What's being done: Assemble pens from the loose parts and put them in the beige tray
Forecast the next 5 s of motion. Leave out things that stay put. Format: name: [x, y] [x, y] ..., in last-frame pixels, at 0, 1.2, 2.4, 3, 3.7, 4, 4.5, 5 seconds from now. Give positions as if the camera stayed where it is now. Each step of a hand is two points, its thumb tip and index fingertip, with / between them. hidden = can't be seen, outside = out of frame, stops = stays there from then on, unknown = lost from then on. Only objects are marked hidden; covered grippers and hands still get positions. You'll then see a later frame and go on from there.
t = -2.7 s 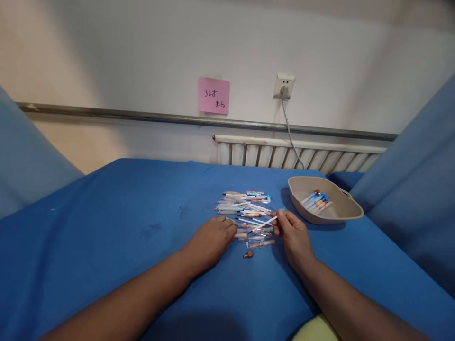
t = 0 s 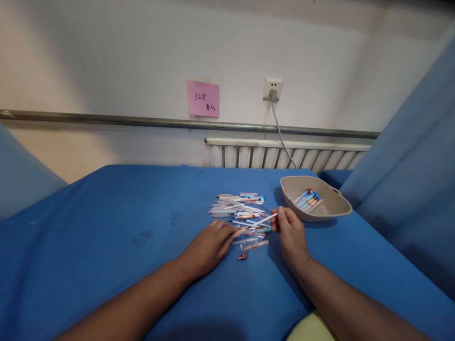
white pen refill: [266, 220] [253, 232] [259, 222] [261, 221] [261, 218] [259, 221] [248, 230] [245, 242]
beige lower pen barrel: [237, 233] [236, 250] [226, 236] [227, 236] [217, 222] [228, 232] [228, 240] [232, 253]
left hand: [235, 239]/[240, 236] [247, 246]/[248, 248] [233, 238]/[234, 238] [231, 239]/[232, 236] [221, 220]/[223, 226] [232, 231]/[237, 238] [235, 239]/[237, 247] [243, 245]/[247, 255]
right hand: [280, 208]/[271, 214] [256, 229]/[248, 230] [272, 216]/[267, 225] [275, 215]/[270, 224] [275, 212]/[270, 222] [272, 216]/[266, 223] [263, 221]/[258, 226] [250, 236]/[246, 243]

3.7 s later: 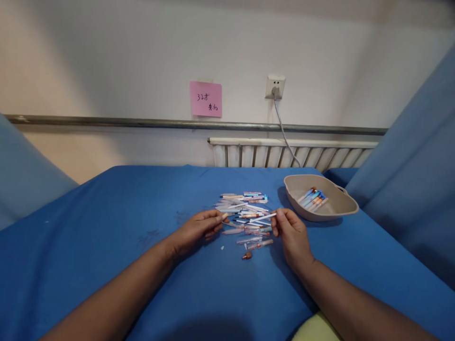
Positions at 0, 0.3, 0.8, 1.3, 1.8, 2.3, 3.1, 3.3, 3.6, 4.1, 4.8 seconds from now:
white pen refill: [264, 217] [263, 219] [252, 228] [249, 241] [249, 243] [237, 217] [244, 229] [244, 231] [245, 232] [246, 235] [250, 241]
beige lower pen barrel: [221, 220] [233, 230] [233, 237] [238, 249] [233, 259] [226, 227] [231, 235] [232, 235] [233, 236] [234, 238] [241, 244]
peach patterned upper pen barrel: [262, 243] [262, 243] [262, 243] [261, 244] [261, 244] [261, 244] [270, 226] [269, 225] [270, 225] [272, 227] [265, 236]
left hand: [225, 218]/[227, 225] [236, 229]/[241, 237] [239, 237]/[241, 245] [247, 243]/[251, 253] [249, 244]/[251, 251] [235, 222]/[235, 226] [241, 233]/[243, 238] [240, 234]/[244, 239] [240, 236]/[245, 240] [242, 240]/[245, 245] [247, 249]/[254, 235]
right hand: [279, 211]/[274, 221] [276, 215]/[270, 221] [267, 219]/[262, 225] [254, 235]/[250, 241] [254, 233]/[251, 241] [265, 226]/[264, 232] [268, 227]/[268, 229] [270, 224]/[270, 227] [270, 224]/[269, 227] [270, 225]/[269, 229] [260, 239]/[258, 239]

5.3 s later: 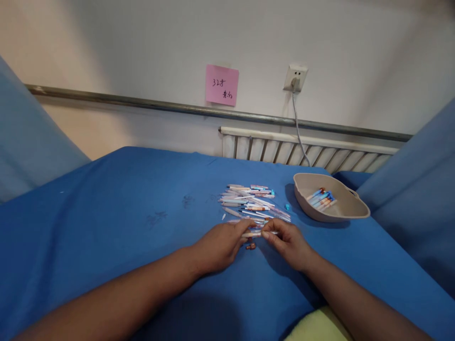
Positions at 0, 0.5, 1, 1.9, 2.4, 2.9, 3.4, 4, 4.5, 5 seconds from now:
beige lower pen barrel: [248, 235] [250, 238] [247, 237] [233, 219] [231, 219] [235, 225] [247, 236] [249, 237] [235, 225] [228, 216]
peach patterned upper pen barrel: [269, 233] [269, 234] [267, 237] hidden hidden hidden hidden hidden hidden [274, 243]
translucent upper pen barrel: hidden hidden hidden [252, 232] [255, 227] [264, 223] [266, 235] [263, 237] [263, 229] [266, 235]
left hand: [249, 241]/[259, 227] [255, 245]/[256, 232] [256, 243]/[260, 247] [241, 218]/[243, 224] [241, 219]/[244, 225] [244, 226]/[243, 234] [251, 241]/[257, 233] [253, 244]/[254, 244] [241, 226]/[238, 233] [236, 216]/[236, 222]
right hand: [263, 234]/[264, 238] [263, 240]/[263, 240] [261, 239]/[261, 241] [265, 235]/[260, 232] [265, 232]/[259, 230] [271, 224]/[264, 224] [264, 237]/[259, 239] [262, 237]/[260, 243] [268, 226]/[268, 233] [272, 223]/[268, 226]

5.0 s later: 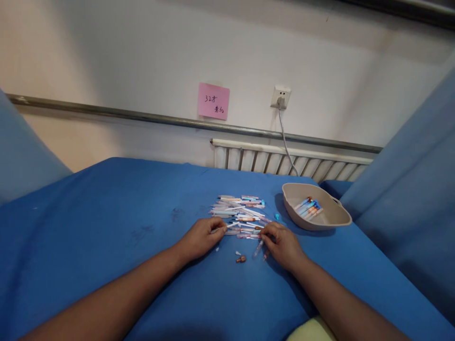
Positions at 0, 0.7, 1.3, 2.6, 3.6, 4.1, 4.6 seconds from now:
beige lower pen barrel: [220, 229] [223, 234] [236, 246] [239, 255] [238, 255] [235, 256] [239, 254]
pink upper pen barrel: hidden [253, 231] [253, 245] [254, 254] [254, 255] [249, 258] [256, 255]
left hand: [227, 229]/[227, 235] [229, 235]/[228, 242] [235, 254]/[244, 244] [241, 261]/[247, 261] [243, 261]/[245, 259] [242, 264]/[246, 259] [244, 256]/[236, 259]
right hand: [263, 235]/[260, 238] [259, 237]/[258, 238] [255, 247]/[251, 250] [251, 255]/[253, 261] [252, 259]/[252, 261] [248, 258]/[250, 261] [253, 259]/[252, 261]

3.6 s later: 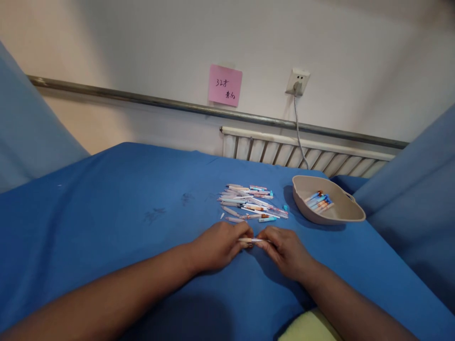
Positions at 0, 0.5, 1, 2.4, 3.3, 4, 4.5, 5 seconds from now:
white pen refill: hidden hidden hidden hidden [242, 221] [226, 192] [223, 192] [229, 197]
beige lower pen barrel: [245, 240] [242, 241] [246, 239] [237, 229] [229, 224] [214, 211] [212, 209] [217, 207]
pink upper pen barrel: [260, 241] [256, 243] [263, 241] [256, 232] hidden [260, 236] stops
pink upper pen barrel: hidden hidden hidden hidden hidden [257, 193] [255, 192] [269, 191]
left hand: [250, 245]/[252, 244] [249, 248]/[252, 244] [251, 241]/[243, 243] [244, 237]/[250, 243] [241, 224]/[239, 230] [225, 199]/[225, 201] [221, 197]/[223, 200] [227, 204]/[228, 206]
right hand: [259, 244]/[258, 247] [254, 243]/[256, 246] [259, 244]/[259, 246] [258, 237]/[255, 239] [262, 228]/[262, 230] [261, 194]/[258, 193] [256, 193]/[257, 188] [271, 193]/[269, 195]

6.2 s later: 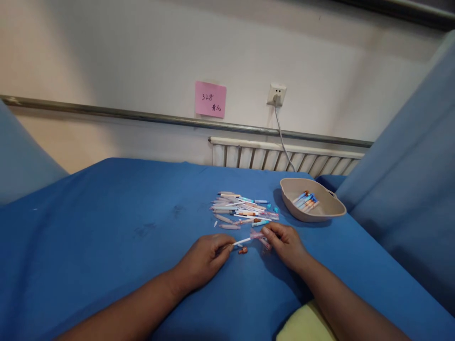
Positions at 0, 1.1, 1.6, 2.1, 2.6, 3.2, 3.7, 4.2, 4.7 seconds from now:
white pen refill: [242, 242] hidden hidden hidden hidden [234, 232] [230, 227] [242, 240] [241, 243]
beige lower pen barrel: [227, 246] [233, 259] [234, 259] [237, 258] [235, 254] [221, 239] [218, 236] [228, 245] [227, 247]
pink upper pen barrel: [259, 235] [253, 253] [254, 253] [255, 252] [254, 247] [266, 269] stops
blue and white upper pen barrel: [261, 201] [261, 201] [261, 201] [261, 201] [261, 201] [258, 200] [259, 195] [259, 235] [256, 240]
left hand: [235, 247]/[242, 253] [241, 262]/[246, 255] [239, 264]/[247, 257] [241, 264]/[248, 259] [241, 255]/[240, 263] [231, 238]/[228, 245] [229, 234]/[229, 239] [236, 244]/[238, 253] [236, 247]/[237, 257]
right hand: [263, 230]/[268, 244] [253, 254]/[250, 258] [250, 254]/[251, 258] [249, 253]/[249, 258] [249, 253]/[250, 254] [264, 206]/[259, 203] [260, 202]/[259, 202] [259, 234]/[256, 240] [257, 238]/[256, 246]

